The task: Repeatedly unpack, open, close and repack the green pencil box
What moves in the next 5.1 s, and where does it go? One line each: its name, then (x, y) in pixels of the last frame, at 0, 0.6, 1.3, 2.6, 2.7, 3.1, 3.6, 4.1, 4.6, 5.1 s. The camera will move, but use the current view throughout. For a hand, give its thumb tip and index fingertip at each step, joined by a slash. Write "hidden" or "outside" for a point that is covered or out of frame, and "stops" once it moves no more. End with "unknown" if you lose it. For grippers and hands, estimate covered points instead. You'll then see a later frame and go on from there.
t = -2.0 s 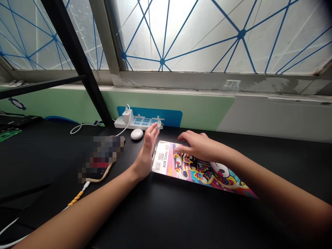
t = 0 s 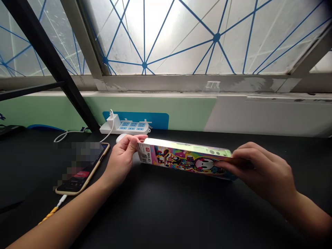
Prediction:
green pencil box with cartoon lids: (186, 148) (174, 170) (184, 172) hidden hidden hidden hidden hidden hidden hidden
colorful printed backing card: (184, 162) (175, 190) (183, 150) (177, 161) (179, 161) (188, 161) stops
clear plastic blister tray: (186, 147) (175, 172) (186, 173) hidden hidden hidden hidden hidden hidden hidden
left hand: (137, 135)/(141, 145) (151, 188)/(162, 158) (154, 178)/(172, 161) (154, 166)/(153, 159) (147, 154)/(144, 153) (147, 151)/(139, 162) (148, 151)/(142, 161) (149, 152)/(142, 159) (147, 151)/(142, 160) (147, 151)/(139, 159)
right hand: (220, 161)/(232, 162) (210, 186)/(197, 174) (207, 173)/(207, 151) (204, 175)/(195, 165) (202, 177)/(195, 164) (192, 184)/(184, 161) (147, 185)/(145, 157) (147, 191)/(145, 157) (152, 197)/(148, 158) (181, 195)/(173, 161)

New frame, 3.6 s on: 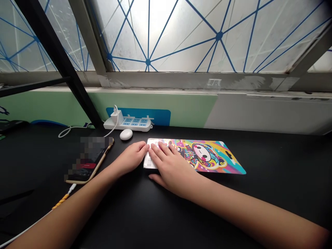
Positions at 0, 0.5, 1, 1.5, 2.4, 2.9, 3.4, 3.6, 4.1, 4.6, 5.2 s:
green pencil box with cartoon lids: hidden hidden hidden hidden (156, 150) (156, 150) (156, 150) (156, 150) (172, 151) (173, 151) (177, 151)
colorful printed backing card: (191, 155) (191, 156) (191, 156) (192, 156) (214, 157) (212, 156) (233, 158) (229, 157) (225, 157) (224, 156) (244, 160)
clear plastic blister tray: hidden hidden hidden hidden (154, 151) (153, 151) (175, 152) (170, 151) (173, 153) (173, 152) (180, 152)
left hand: (152, 145)/(146, 154) (154, 146)/(146, 153) (151, 145)/(146, 153) (151, 145)/(144, 153) (150, 143)/(143, 151) (151, 142)/(143, 151) (149, 142)/(141, 149) (146, 140)/(138, 148) (168, 156)/(169, 142) (168, 158)/(172, 146) (174, 163)/(172, 145)
right hand: (151, 176)/(149, 151) (151, 181)/(149, 150) (156, 186)/(152, 152) (183, 185)/(175, 154) (211, 182)/(206, 156) (166, 165)/(160, 149) (196, 162)/(183, 152) (200, 163)/(187, 154) (193, 166)/(183, 152) (188, 165)/(177, 152) (204, 170)/(195, 156)

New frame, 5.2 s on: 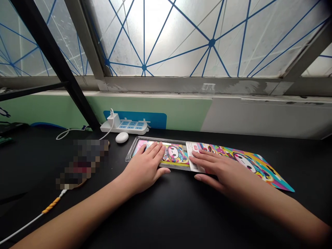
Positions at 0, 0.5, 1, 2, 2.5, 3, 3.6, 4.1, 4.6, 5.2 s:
green pencil box with cartoon lids: (170, 154) (163, 155) (158, 153) (175, 148) stops
colorful printed backing card: (235, 165) (225, 162) (239, 167) (184, 177) (182, 176) (183, 177) (181, 179) stops
clear plastic blister tray: (173, 156) (166, 156) (160, 154) (178, 149) stops
left hand: (167, 166)/(166, 148) (162, 157)/(161, 152) (156, 152)/(155, 152) (168, 150)/(172, 146) (171, 161)/(172, 146) (166, 148)/(171, 146) (166, 148)/(171, 146) (166, 148)/(171, 146) (166, 148)/(172, 145) (166, 148)/(169, 142)
right hand: (196, 174)/(187, 160) (189, 173)/(182, 158) (208, 165)/(189, 153) (140, 199)/(139, 174) (144, 191)/(138, 171) (145, 185)/(141, 175) (133, 212)/(138, 176) (140, 197)/(138, 182) (141, 198)/(139, 182) (187, 153)/(192, 144)

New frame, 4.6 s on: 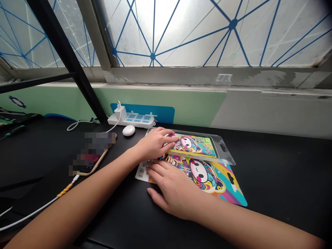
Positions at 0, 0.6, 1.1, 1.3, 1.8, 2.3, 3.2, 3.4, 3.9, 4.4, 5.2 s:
green pencil box with cartoon lids: (184, 144) (183, 144) (184, 144) (182, 142) (187, 174) (187, 175) (193, 178) (195, 175) (194, 176) (192, 177) (186, 175)
left hand: (173, 144)/(180, 141) (174, 143)/(177, 137) (173, 141)/(173, 131) (169, 141)/(166, 130) (150, 173)/(163, 170) (149, 187)/(155, 156) (154, 171)/(154, 156) (156, 158)/(154, 157) (158, 169)/(161, 166) (159, 168)/(157, 157) (151, 187)/(156, 147)
right hand: (149, 191)/(146, 175) (196, 149)/(201, 140) (198, 155)/(202, 140) (200, 152)/(205, 141) (234, 189)/(214, 181) (219, 199)/(216, 175) (242, 167)/(233, 177) (268, 195)/(225, 172) (225, 174)/(225, 164) (225, 171)/(220, 170) (184, 165)/(180, 161)

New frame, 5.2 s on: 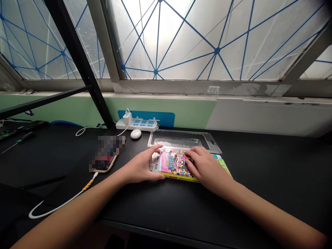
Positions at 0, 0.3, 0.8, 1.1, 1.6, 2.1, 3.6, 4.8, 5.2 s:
green pencil box with cartoon lids: (189, 166) (191, 166) (193, 165) (192, 166) (194, 170) (194, 166) (175, 138) (174, 143) (174, 143)
colorful printed backing card: (155, 162) (155, 162) (155, 162) (155, 162) (155, 162) (155, 162) (155, 162) (191, 173) (191, 181)
left hand: (162, 178)/(163, 146) (162, 177)/(163, 144) (164, 175)/(168, 159) (155, 157)/(163, 153) (160, 172)/(164, 152) (153, 152)/(161, 147) (164, 142)/(158, 130) (161, 147)/(168, 138) (165, 151)/(168, 139)
right hand: (187, 159)/(184, 156) (187, 157)/(184, 157) (194, 158)/(188, 155) (197, 195)/(197, 202) (247, 216)/(214, 158) (235, 181)/(215, 154) (186, 143)/(184, 133) (182, 211)/(168, 181) (177, 171)/(181, 165)

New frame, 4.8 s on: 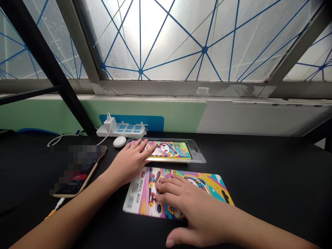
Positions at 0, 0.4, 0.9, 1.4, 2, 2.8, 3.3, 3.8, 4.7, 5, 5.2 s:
green pencil box with cartoon lids: (162, 151) (162, 151) (162, 151) (162, 151) (162, 166) (164, 165) (164, 166) (165, 164) (170, 174) stops
colorful printed backing card: (179, 194) (180, 200) (204, 198) (224, 167) (231, 171) (226, 169) (234, 173) (247, 169) (228, 182) (229, 181) (232, 184)
clear plastic blister tray: (166, 151) (166, 151) (166, 151) (165, 154) (170, 169) (171, 168) (173, 169) (176, 167) (188, 181) (181, 176) (180, 176)
left hand: (147, 157)/(156, 145) (152, 162)/(156, 146) (155, 161)/(154, 150) (157, 162)/(157, 147) (155, 163)/(159, 160) (156, 164)/(159, 157) (156, 164)/(159, 158) (157, 164)/(160, 157) (158, 158)/(162, 160) (145, 145)/(153, 145) (139, 146)/(154, 144)
right hand: outside/(153, 203) (165, 187)/(170, 177) (182, 168)/(193, 172) (202, 148)/(207, 154) (204, 152)/(218, 157) (203, 147)/(214, 155) (199, 155)/(213, 158) (203, 153)/(216, 155) (187, 159)/(198, 162) (194, 160)/(200, 163) (199, 164)/(201, 163)

